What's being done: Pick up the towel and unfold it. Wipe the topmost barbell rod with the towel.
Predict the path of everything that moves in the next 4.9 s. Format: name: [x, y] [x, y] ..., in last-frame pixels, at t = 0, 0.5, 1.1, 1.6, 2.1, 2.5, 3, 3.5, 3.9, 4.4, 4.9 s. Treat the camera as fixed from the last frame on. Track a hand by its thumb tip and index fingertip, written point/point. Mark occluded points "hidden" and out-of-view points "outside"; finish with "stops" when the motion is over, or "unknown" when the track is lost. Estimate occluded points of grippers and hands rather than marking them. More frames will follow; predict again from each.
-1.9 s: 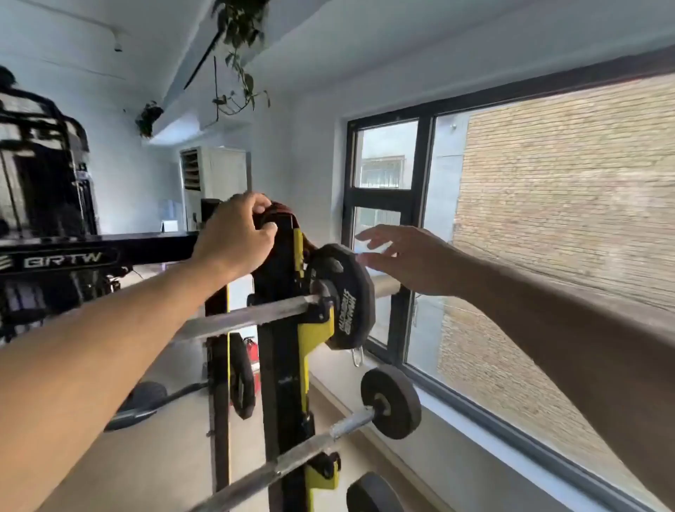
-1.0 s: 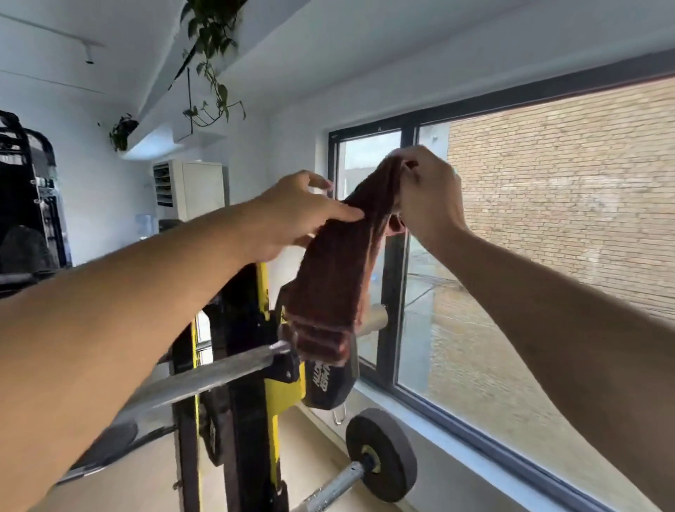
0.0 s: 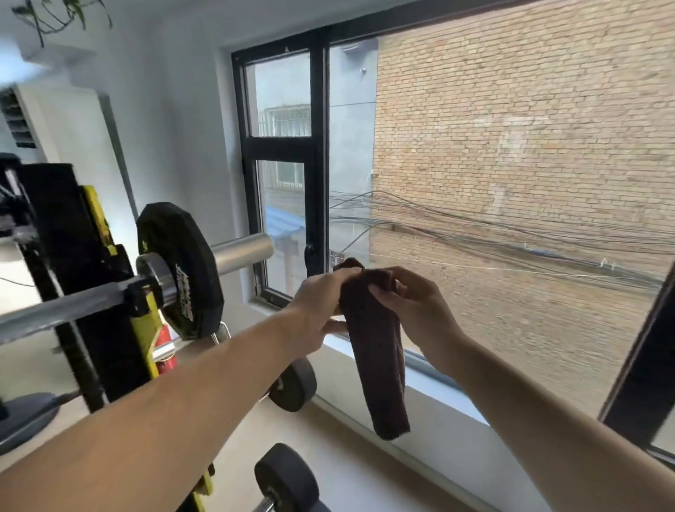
dark brown towel: [374, 348] [330, 356] [339, 390] [340, 378] [349, 399] [341, 410] [343, 392] [241, 302] [71, 344] [30, 371] [49, 372]
left hand: [356, 265]/[364, 283] [331, 283]/[337, 299] [373, 319]/[357, 311] [329, 306]/[343, 315] [325, 323]/[342, 330] [339, 341]/[345, 337] [333, 360]/[316, 339] [205, 184]/[203, 178] outside outside outside
right hand: [372, 289]/[367, 279] [342, 320]/[330, 315] [354, 320]/[348, 313] [357, 318]/[351, 311] [366, 331]/[353, 329] [360, 335]/[358, 320] [354, 322]/[348, 318] [266, 183]/[260, 195] [8, 226]/outside [7, 365]/outside [24, 350]/[26, 326]

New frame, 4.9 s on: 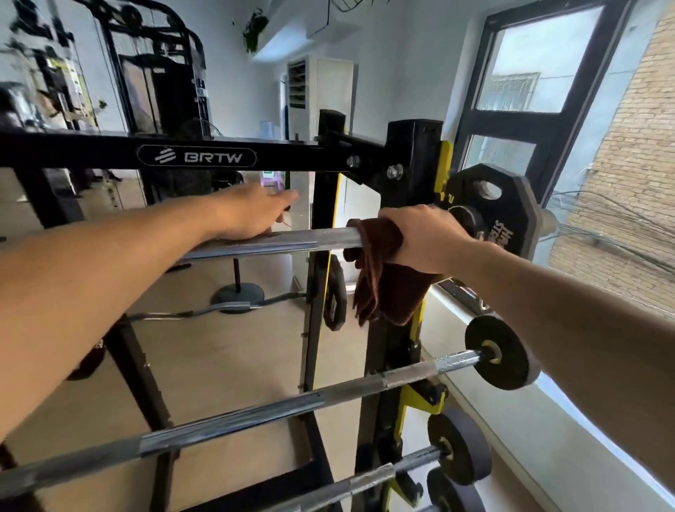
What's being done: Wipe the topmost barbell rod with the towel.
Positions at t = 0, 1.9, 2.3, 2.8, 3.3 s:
dark brown towel: [388, 272] hidden hidden outside outside

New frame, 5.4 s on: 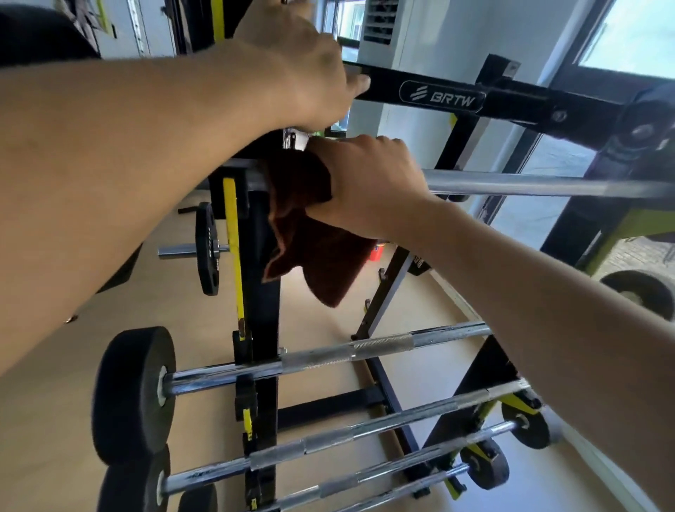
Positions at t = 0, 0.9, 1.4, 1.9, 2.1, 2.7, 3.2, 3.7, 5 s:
dark brown towel: hidden [402, 216] [589, 220] [576, 215] [590, 228] [608, 225] [586, 226] [581, 222] [670, 332]

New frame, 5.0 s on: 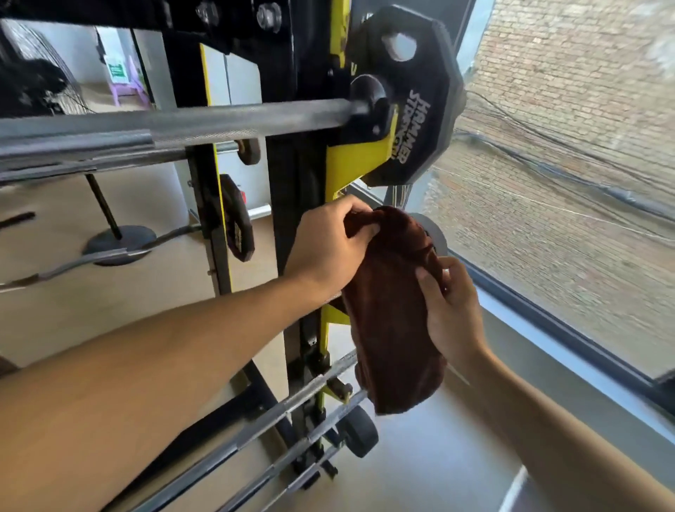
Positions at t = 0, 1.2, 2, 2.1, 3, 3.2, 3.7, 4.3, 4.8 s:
dark brown towel: [392, 311] [362, 277] [390, 284] [386, 289] [361, 295] [392, 291] [380, 290] [373, 286] [370, 300]
left hand: [377, 224]/[375, 215] [357, 268]/[379, 256] [331, 274]/[334, 281] [331, 272]/[333, 282] [328, 277]/[335, 278] [327, 277]/[334, 280] [325, 280]/[334, 281] [360, 284]/[340, 278] [357, 280]/[354, 276]
right hand: [420, 268]/[422, 273] [367, 274]/[361, 252] [377, 275]/[368, 266] [365, 278]/[359, 270] [347, 287]/[341, 274] [372, 274]/[369, 270] [382, 259]/[365, 249] [388, 260]/[380, 260] [375, 278]/[378, 274]

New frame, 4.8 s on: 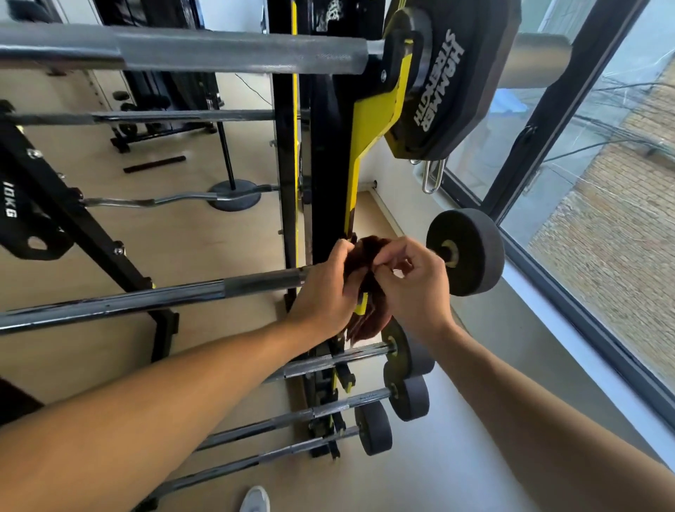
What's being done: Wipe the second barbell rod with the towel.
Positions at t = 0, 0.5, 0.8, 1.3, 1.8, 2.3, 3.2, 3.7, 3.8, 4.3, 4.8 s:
dark brown towel: [368, 290] [243, 289] [245, 268] [205, 307] [233, 309] [267, 296] [258, 321] [263, 313] [267, 309] [290, 307] [264, 311]
left hand: [363, 265]/[361, 260] [210, 210]/[187, 195] [216, 237]/[216, 211] [174, 269]/[203, 263] [224, 315]/[235, 277] [238, 301]/[252, 279] [273, 261]/[258, 293] [283, 265]/[284, 264] [290, 256]/[288, 259] [302, 287]/[302, 268] [277, 292]/[277, 274]
right hand: [383, 268]/[379, 263] [301, 204]/[289, 208] [269, 249]/[250, 225] [172, 321]/[213, 292] [237, 305]/[241, 274] [273, 292]/[282, 295] [264, 290]/[261, 302] [271, 302]/[290, 301] [287, 293]/[300, 294] [329, 289]/[326, 271] [269, 314]/[269, 241]

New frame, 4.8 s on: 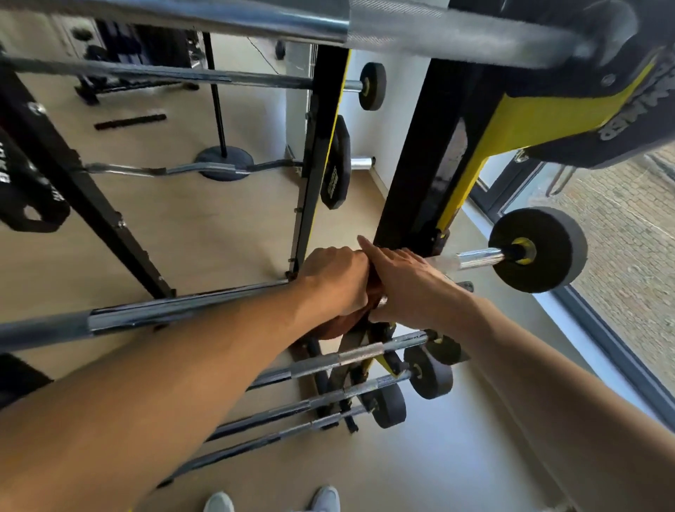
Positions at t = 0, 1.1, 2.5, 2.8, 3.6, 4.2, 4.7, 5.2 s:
dark brown towel: [353, 306] [165, 345] outside outside outside outside outside outside
left hand: [365, 286]/[359, 266] [16, 281]/[23, 312] outside outside outside outside outside outside
right hand: [363, 309]/[359, 233] [138, 347]/[159, 310] outside outside outside outside outside outside

